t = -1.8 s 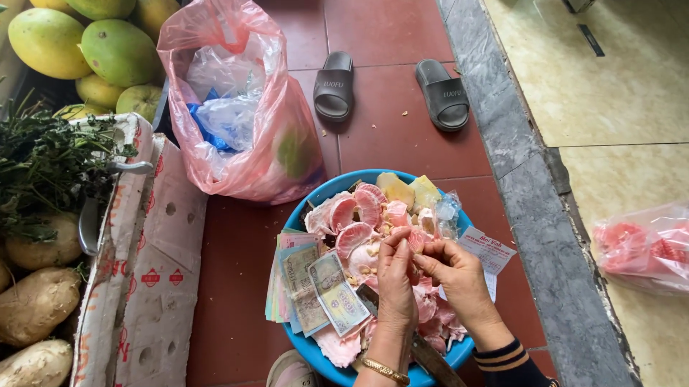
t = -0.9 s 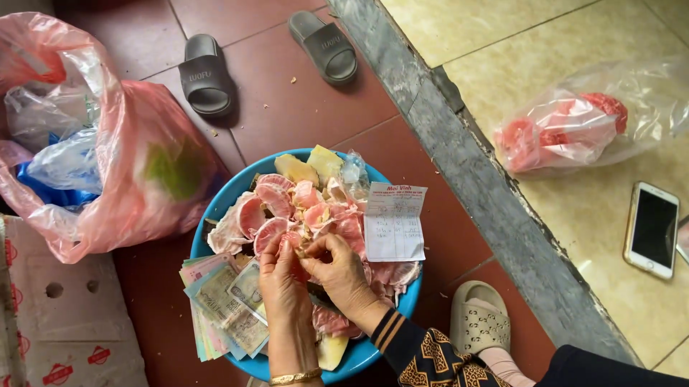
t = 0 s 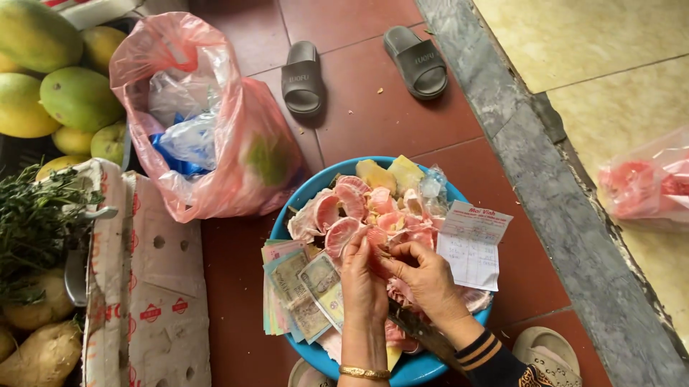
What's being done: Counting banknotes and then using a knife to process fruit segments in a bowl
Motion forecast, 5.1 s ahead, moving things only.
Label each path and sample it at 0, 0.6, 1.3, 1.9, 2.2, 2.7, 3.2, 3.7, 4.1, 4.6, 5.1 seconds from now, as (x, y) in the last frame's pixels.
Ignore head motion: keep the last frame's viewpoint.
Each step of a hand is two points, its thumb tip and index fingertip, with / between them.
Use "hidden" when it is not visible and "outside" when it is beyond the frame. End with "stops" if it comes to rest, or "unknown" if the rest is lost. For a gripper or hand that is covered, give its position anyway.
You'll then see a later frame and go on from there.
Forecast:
peeled pink pomelo segment: (377, 243) (385, 245) (385, 258) (387, 256) (386, 252) (387, 256) (381, 253) (382, 247) (383, 247) (380, 252) (376, 247)
left hand: (367, 240)/(363, 229) (376, 238)/(374, 226) (378, 236)/(381, 243) (380, 236)/(391, 240) (374, 236)/(378, 241) (370, 237)/(371, 236) (363, 233)/(364, 232) (360, 233)/(359, 233) (364, 231)/(365, 230) (364, 231)/(369, 225) (358, 231)/(361, 229)
right hand: (384, 260)/(388, 256) (393, 245)/(396, 242) (391, 252)/(389, 251) (397, 255)/(394, 251) (392, 252)/(395, 252) (395, 256)/(395, 254) (396, 259)/(395, 258) (397, 247)/(403, 247) (397, 257)/(400, 260) (397, 266)/(398, 267) (387, 268)/(391, 264)

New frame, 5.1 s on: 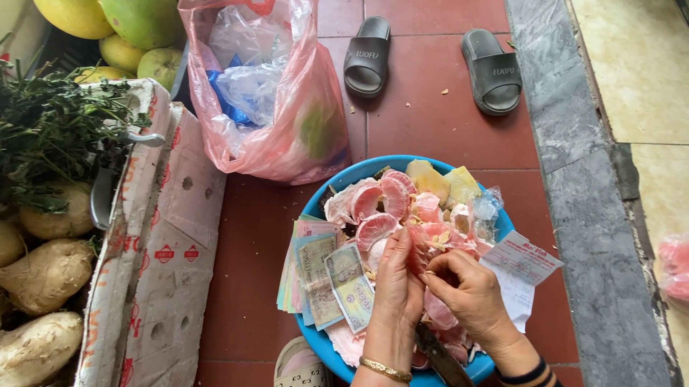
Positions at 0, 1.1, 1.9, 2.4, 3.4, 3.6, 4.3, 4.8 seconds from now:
peeled pink pomelo segment: (419, 253) (406, 255) (389, 249) (406, 251) (420, 243) (429, 245) (428, 252) (424, 243)
dark-bladed knife: (436, 350) (432, 352) (483, 345) (488, 309) (441, 294) (436, 282) (485, 289) (455, 307)
left hand: (405, 232)/(406, 230) (385, 227)/(390, 221) (369, 221)/(389, 230) (383, 221)/(392, 230) (391, 221)/(404, 225) (403, 222)/(409, 221) (409, 218)/(419, 215) (400, 219)/(410, 212)
right hand: (425, 277)/(430, 275) (432, 342)/(437, 297) (512, 352)/(466, 374) (483, 351)/(496, 301) (445, 324)/(455, 272) (443, 315)/(448, 262) (498, 329)/(504, 254) (461, 337)/(465, 275)

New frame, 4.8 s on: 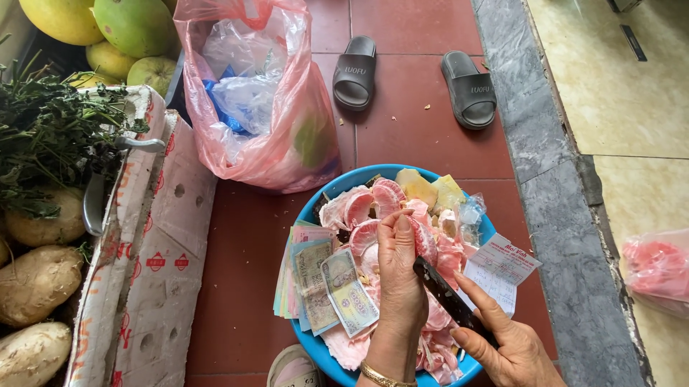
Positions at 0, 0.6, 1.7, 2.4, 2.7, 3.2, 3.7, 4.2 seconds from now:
peeled pink pomelo segment: (423, 243) (424, 232) (428, 235) (438, 254) (434, 252) (433, 252) (443, 249) (451, 263)
dark-bladed knife: (452, 303) (442, 277) (451, 289) (540, 260) (469, 288) (456, 287) (455, 272) (486, 278)
left hand: (401, 220)/(408, 215) (414, 222)/(415, 219) (409, 224)/(417, 215) (426, 226)/(437, 221) (417, 223)/(432, 216) (414, 226)/(428, 222) (429, 231)/(439, 230) (437, 233)/(447, 236)
right hand: (458, 332)/(459, 274) (444, 309)/(446, 256) (454, 323)/(470, 260) (529, 252)/(517, 222) (485, 326)/(488, 255) (464, 319)/(459, 263) (455, 299)/(454, 247) (496, 283)/(476, 250)

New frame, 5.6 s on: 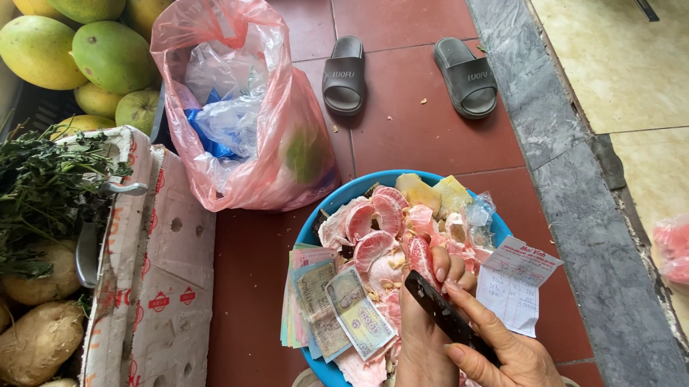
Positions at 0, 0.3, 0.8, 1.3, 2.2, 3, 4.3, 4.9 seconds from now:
peeled pink pomelo segment: (421, 259) (432, 259) (455, 262) (439, 274) (449, 259) (444, 265) (453, 278) (456, 278)
dark-bladed knife: (451, 320) (451, 309) (467, 308) (506, 294) (461, 300) (484, 321) (497, 316) (485, 308)
left hand: (428, 249)/(437, 278) (446, 251)/(449, 279) (435, 239)/(460, 268) (427, 238)/(451, 266) (434, 244)/(465, 285) (424, 239)/(451, 242) (433, 240)/(459, 243) (433, 242)/(459, 244)
right hand: (456, 352)/(454, 289) (459, 345)/(454, 283) (491, 349)/(482, 285) (527, 341)/(507, 280) (471, 343)/(465, 283) (489, 362)/(497, 280) (513, 359)/(501, 294) (494, 349)/(490, 281)

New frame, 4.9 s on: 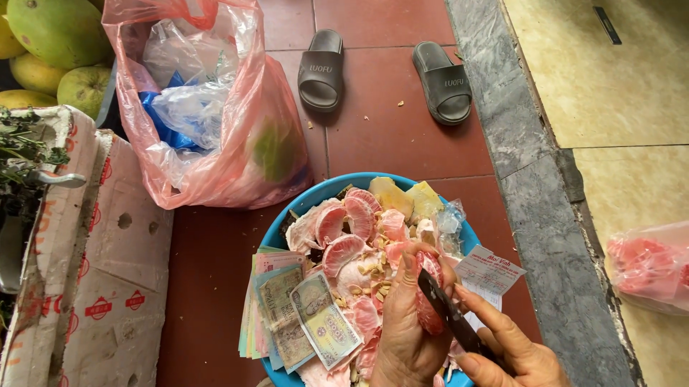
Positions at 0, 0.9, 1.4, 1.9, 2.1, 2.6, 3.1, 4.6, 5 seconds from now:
peeled pink pomelo segment: (430, 291) (447, 293) (444, 295) (440, 297) (446, 302) (445, 319) (439, 307) (445, 329) (448, 319)
dark-bladed knife: (455, 320) hidden hidden (443, 323) (442, 305) (467, 320) (487, 321) (470, 322) (491, 339)
left hand: (408, 253)/(433, 255) (429, 259)/(447, 256) (420, 272)/(421, 265) (417, 278)/(413, 270) (423, 286)/(417, 276) (434, 286)/(428, 275) (428, 276)/(427, 271) (446, 288)/(440, 288) (439, 286)/(436, 283)

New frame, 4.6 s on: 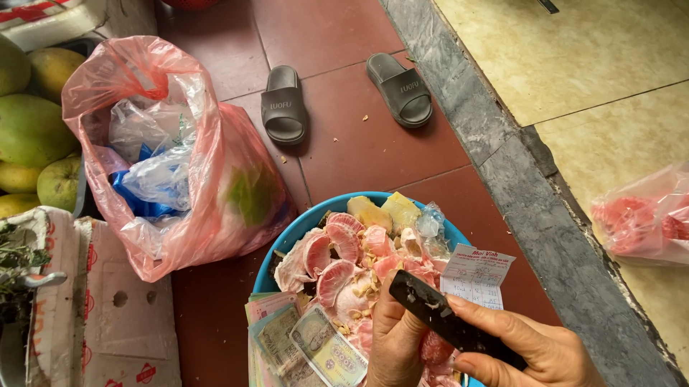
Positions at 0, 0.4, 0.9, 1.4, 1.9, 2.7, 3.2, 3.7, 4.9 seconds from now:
peeled pink pomelo segment: (435, 339) (435, 328) (376, 310) (368, 308) (489, 290) outside (682, 206) hidden hidden
dark-bladed knife: (454, 327) (474, 341) (415, 353) (413, 335) (413, 335) (413, 335) (413, 335) (413, 335) (488, 376)
pink pomelo piece with white membrane: (317, 253) (317, 253) (317, 253) (317, 253) (317, 253) hidden hidden (316, 246) (375, 280)
left hand: (427, 297)/(424, 297) (419, 297)/(418, 294) (350, 282)/(362, 275) (337, 286)/(352, 271) (393, 284)/(376, 239) (661, 246)/(678, 240) (682, 258)/outside (332, 256)/(336, 252) (370, 266)/(366, 276)
right hand: (460, 370)/(455, 302) (491, 359)/(464, 299) (420, 348)/(418, 309) (438, 311)/(429, 304) (500, 293)/(477, 261) outside (677, 204)/(678, 200) (569, 268)/(556, 250) outside/(462, 348)

